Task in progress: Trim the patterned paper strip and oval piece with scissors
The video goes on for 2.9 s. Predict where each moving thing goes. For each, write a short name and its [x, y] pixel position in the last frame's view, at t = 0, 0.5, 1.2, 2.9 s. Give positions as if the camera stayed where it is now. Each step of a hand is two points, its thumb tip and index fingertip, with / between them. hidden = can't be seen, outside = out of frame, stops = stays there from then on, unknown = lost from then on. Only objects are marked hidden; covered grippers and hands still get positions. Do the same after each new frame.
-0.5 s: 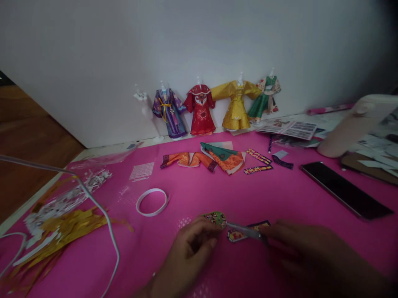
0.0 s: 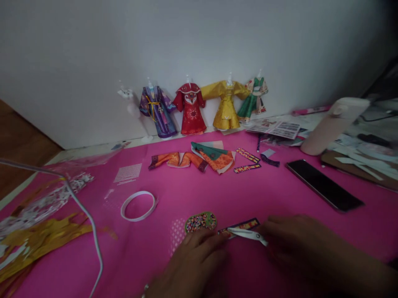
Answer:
left hand: [218, 287]/[233, 260] [220, 286]/[234, 257] [220, 282]/[235, 256] [197, 239]/[203, 219]

